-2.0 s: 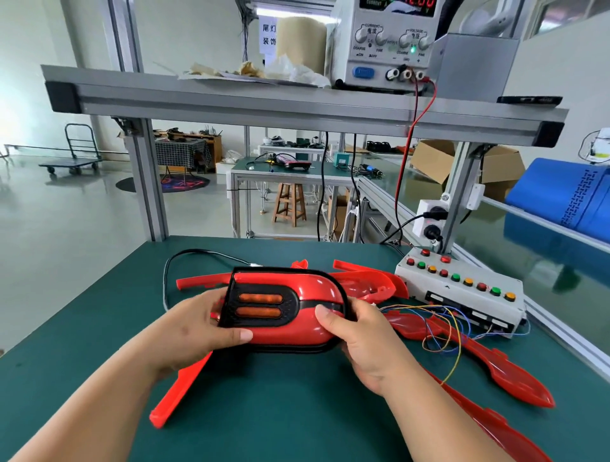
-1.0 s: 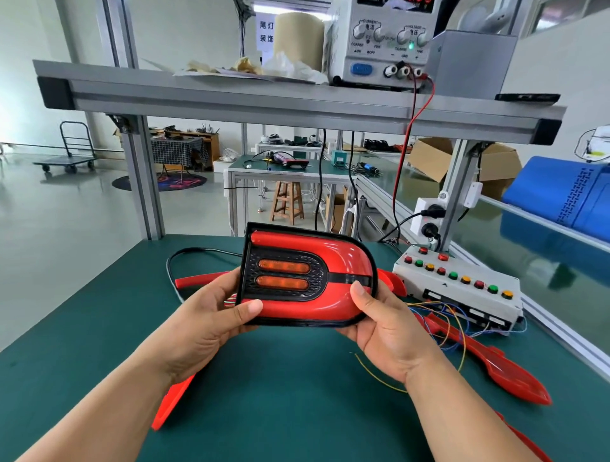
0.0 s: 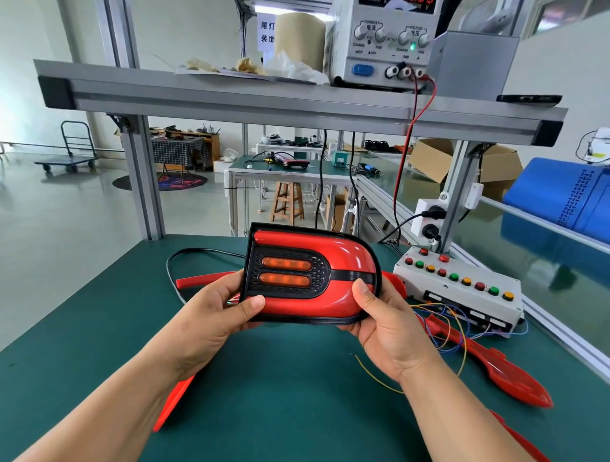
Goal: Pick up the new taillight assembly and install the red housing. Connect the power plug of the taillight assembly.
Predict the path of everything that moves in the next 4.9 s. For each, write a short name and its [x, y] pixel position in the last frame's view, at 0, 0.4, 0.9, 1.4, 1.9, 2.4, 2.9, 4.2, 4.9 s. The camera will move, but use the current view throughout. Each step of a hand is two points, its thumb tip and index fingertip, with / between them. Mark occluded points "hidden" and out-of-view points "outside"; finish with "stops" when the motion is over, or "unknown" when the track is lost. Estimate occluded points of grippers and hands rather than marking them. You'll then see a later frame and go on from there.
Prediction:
red and black taillight with cable: [309, 274] [307, 277] [273, 312] [291, 319] [286, 322] [297, 303] [300, 318] [291, 351] [291, 351]
white test connector with colored wires: [441, 328] [441, 328] [441, 328] [441, 328] [441, 328] [441, 328] [441, 328] [372, 312] [364, 295]
long red plastic trim piece: [179, 391] [179, 391] [179, 391] [179, 391] [179, 391] [179, 391] [181, 351] [196, 321] [196, 321]
left hand: [269, 299]/[278, 276] [268, 306]/[278, 278] [220, 249]/[243, 261] [246, 257]/[261, 280] [240, 263]/[263, 278] [237, 262]/[253, 274] [210, 343]/[195, 313] [235, 233]/[232, 242] [277, 207]/[277, 215]
right hand: [353, 285]/[341, 270] [341, 290]/[334, 272] [299, 326]/[311, 280] [343, 276]/[327, 278] [345, 275]/[314, 283] [353, 271]/[330, 274] [347, 278]/[326, 284] [384, 309]/[380, 304] [382, 294]/[371, 297]

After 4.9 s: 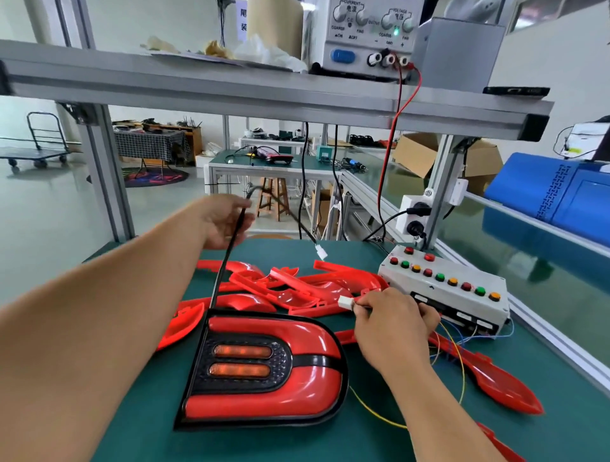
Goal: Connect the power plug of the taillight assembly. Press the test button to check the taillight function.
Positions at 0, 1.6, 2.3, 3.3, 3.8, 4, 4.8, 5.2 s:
red and black taillight with cable: [264, 370] [264, 370] [264, 370] [264, 370] [264, 370] [264, 370] [271, 360] [266, 351]
white test connector with colored wires: [347, 303] [346, 316] [348, 290] [357, 296] [357, 307] [354, 308] [342, 341] [342, 341]
left hand: [254, 206]/[254, 215] outside [192, 299]/[192, 280] [329, 292]/[335, 285] [338, 302]/[353, 277] [339, 302]/[355, 274] [210, 308]/[219, 325] [213, 295]/[220, 319]
right hand: [366, 298]/[355, 302] [364, 305]/[356, 306] [362, 285]/[355, 289] [349, 291]/[344, 295] [346, 300]/[339, 302] [345, 300]/[340, 303] [360, 281]/[377, 272] [354, 276]/[385, 260]

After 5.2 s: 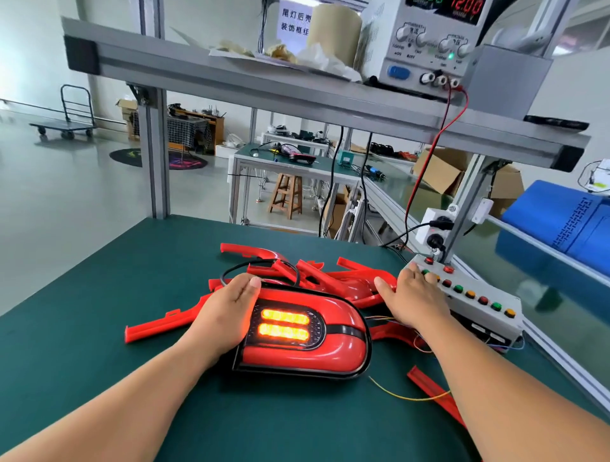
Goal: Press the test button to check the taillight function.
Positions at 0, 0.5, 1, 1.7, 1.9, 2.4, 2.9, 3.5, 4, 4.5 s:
right hand: [377, 277]/[407, 266] [379, 278]/[405, 270] [381, 278]/[407, 269] [374, 280]/[404, 275] [374, 280]/[404, 275] [378, 278]/[401, 277] [436, 297]/[483, 300] [428, 306]/[479, 304] [427, 306]/[478, 308] [418, 289]/[436, 275]

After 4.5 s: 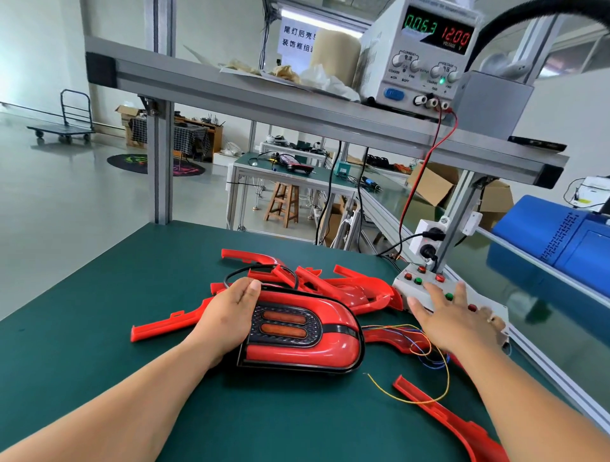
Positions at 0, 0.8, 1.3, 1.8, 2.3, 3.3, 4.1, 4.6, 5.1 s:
red and black taillight with cable: [299, 331] [301, 331] [300, 330] [300, 331] [300, 331] [300, 333] [295, 358] stops
white test connector with colored wires: [400, 333] [400, 333] [400, 333] [400, 333] [400, 333] [400, 333] [350, 315] [361, 303] [364, 307]
left hand: [254, 278]/[255, 300] [254, 276]/[259, 297] [254, 276]/[255, 301] [255, 278]/[257, 300] [254, 277]/[256, 302] [254, 279]/[262, 297] [239, 276]/[250, 293] [349, 308]/[349, 302] [344, 311]/[353, 308]
right hand: [411, 296]/[428, 283] [401, 278]/[427, 276] [400, 282]/[429, 274] [381, 285]/[399, 277] [379, 286]/[397, 284] [379, 292]/[397, 289] [346, 308]/[352, 312] [349, 303]/[350, 307] [347, 305]/[341, 307]

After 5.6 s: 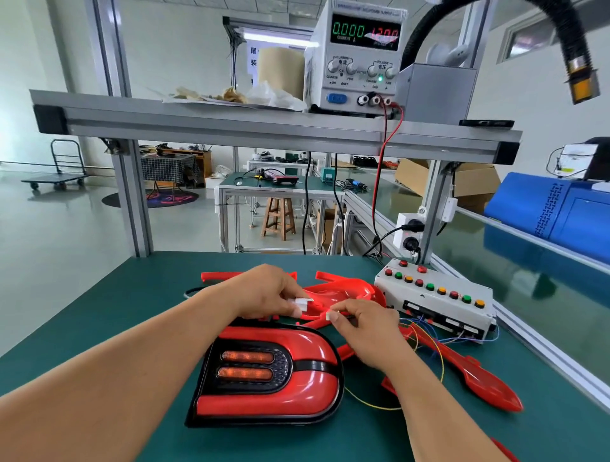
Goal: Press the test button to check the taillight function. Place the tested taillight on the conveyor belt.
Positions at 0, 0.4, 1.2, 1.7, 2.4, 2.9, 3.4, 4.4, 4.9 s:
red and black taillight with cable: [268, 373] [268, 373] [268, 373] [269, 339] [263, 289] [260, 284] [357, 275] outside [565, 227]
white test connector with colored wires: [331, 316] [409, 335] [409, 335] [409, 335] [409, 335] [409, 335] [409, 335] hidden hidden
left hand: [303, 312]/[317, 300] [323, 314]/[328, 279] [209, 293]/[220, 290] [211, 303]/[222, 293] [235, 280]/[231, 252] [226, 264]/[235, 255] [325, 258]/[345, 262] [575, 227]/[602, 222] [558, 207]/[536, 204]
right hand: [328, 309]/[324, 311] [321, 302]/[318, 305] [311, 304]/[315, 317] [318, 285]/[310, 300] [315, 294]/[307, 299] [318, 295]/[319, 278] [391, 278]/[385, 267] outside [581, 258]/[577, 246]

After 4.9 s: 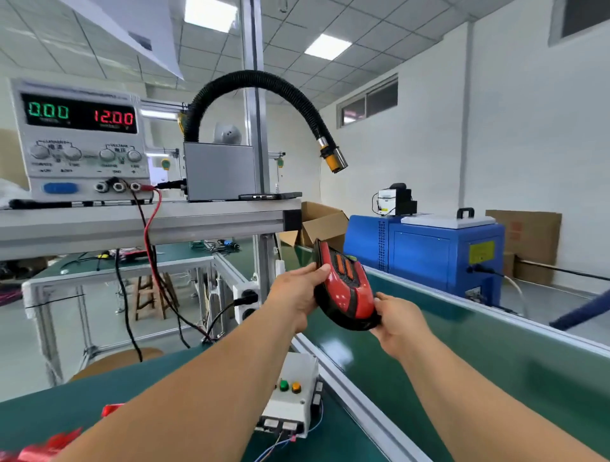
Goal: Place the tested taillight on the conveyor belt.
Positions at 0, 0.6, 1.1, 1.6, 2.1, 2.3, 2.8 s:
red and black taillight with cable: [345, 286] [355, 286] [439, 333] outside hidden hidden hidden
left hand: [331, 270]/[321, 267] [322, 291]/[325, 274] [397, 323]/[408, 309] outside outside outside outside
right hand: [369, 309]/[368, 295] [390, 297]/[400, 278] [500, 351]/[511, 327] outside unknown

